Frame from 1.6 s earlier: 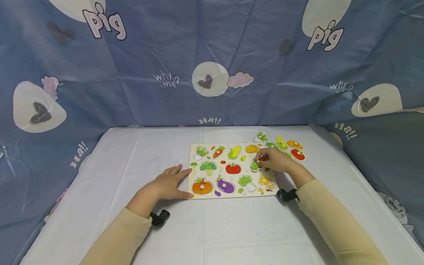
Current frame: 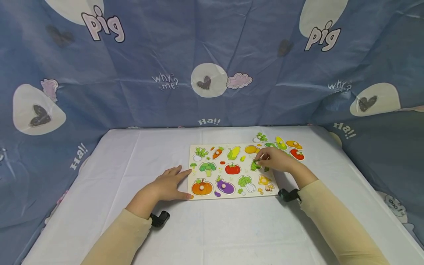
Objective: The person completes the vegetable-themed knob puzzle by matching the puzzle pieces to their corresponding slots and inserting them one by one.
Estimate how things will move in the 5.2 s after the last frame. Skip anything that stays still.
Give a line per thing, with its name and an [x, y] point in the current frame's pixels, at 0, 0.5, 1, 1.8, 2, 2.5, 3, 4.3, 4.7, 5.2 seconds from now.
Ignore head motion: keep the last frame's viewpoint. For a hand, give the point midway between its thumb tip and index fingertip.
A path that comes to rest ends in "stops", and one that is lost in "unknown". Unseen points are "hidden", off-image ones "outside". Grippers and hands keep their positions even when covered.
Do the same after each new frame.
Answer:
orange mushroom puzzle piece: [296, 171] [296, 171] [296, 171] [296, 171] [296, 171] [297, 170] [296, 170] [282, 175] [272, 180] [267, 182]
right hand: [253, 163] [261, 163] [272, 165] [289, 167] [291, 167] [291, 170] [292, 170] [278, 174] [268, 178] [264, 182]

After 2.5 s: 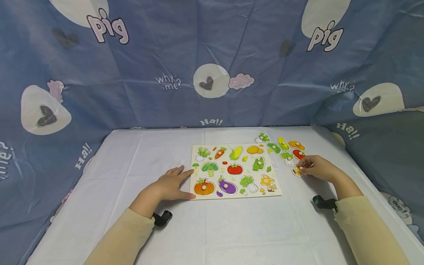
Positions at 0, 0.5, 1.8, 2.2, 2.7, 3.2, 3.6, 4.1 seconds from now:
orange mushroom puzzle piece: [299, 170] [299, 170] [285, 175] [274, 180] [269, 182] stops
right hand: [294, 170] [294, 171] [280, 174] [271, 179] [266, 182] [263, 184] stops

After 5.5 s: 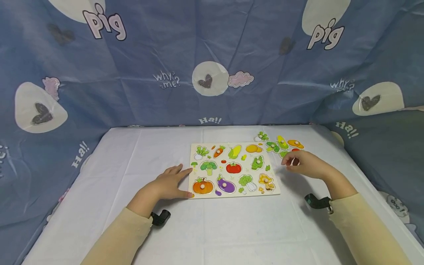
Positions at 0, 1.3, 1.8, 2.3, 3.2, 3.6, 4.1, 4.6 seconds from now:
green and white cabbage puzzle piece: [284, 155] [286, 157] [286, 157] [286, 157] [282, 164] [277, 168] [265, 173] [254, 180]
right hand: [280, 168] [282, 159] [281, 159] [281, 160] [278, 165] [273, 169] [263, 175] [252, 181]

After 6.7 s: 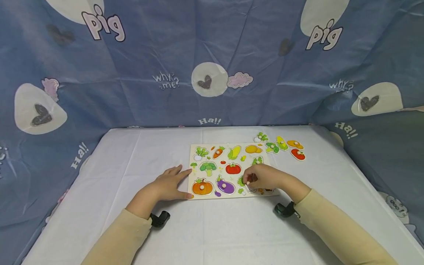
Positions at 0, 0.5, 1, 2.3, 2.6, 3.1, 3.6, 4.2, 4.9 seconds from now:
broccoli puzzle piece: [272, 148] [272, 148] [272, 148] [272, 148] [272, 148] [271, 148] [271, 148] [271, 149] [262, 154]
right hand: [242, 186] [247, 182] [258, 171] [270, 147] [267, 146] [266, 147] [266, 147] [267, 149] [258, 155]

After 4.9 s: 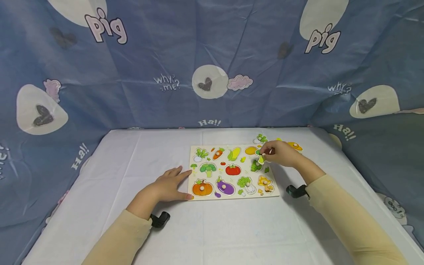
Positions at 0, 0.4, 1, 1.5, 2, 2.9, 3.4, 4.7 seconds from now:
broccoli puzzle piece: [262, 155] [250, 161] [229, 162] [214, 166] [208, 170] stops
right hand: [257, 156] [245, 161] [225, 162] [210, 166] [204, 168] [202, 169] [208, 165] [259, 156]

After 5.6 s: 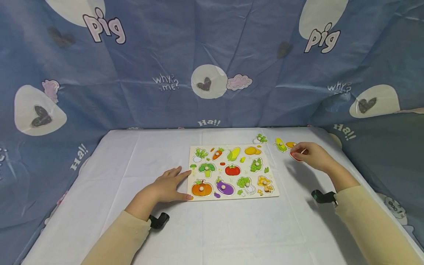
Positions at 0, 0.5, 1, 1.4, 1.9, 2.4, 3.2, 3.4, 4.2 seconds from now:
red tomato puzzle piece: [296, 156] [296, 156] [297, 156] [297, 156] [296, 156] [292, 158] [278, 157] [272, 157] [254, 161]
right hand: [288, 154] [292, 153] [292, 154] [292, 155] [290, 155] [287, 157] [273, 157] [268, 157] [249, 161]

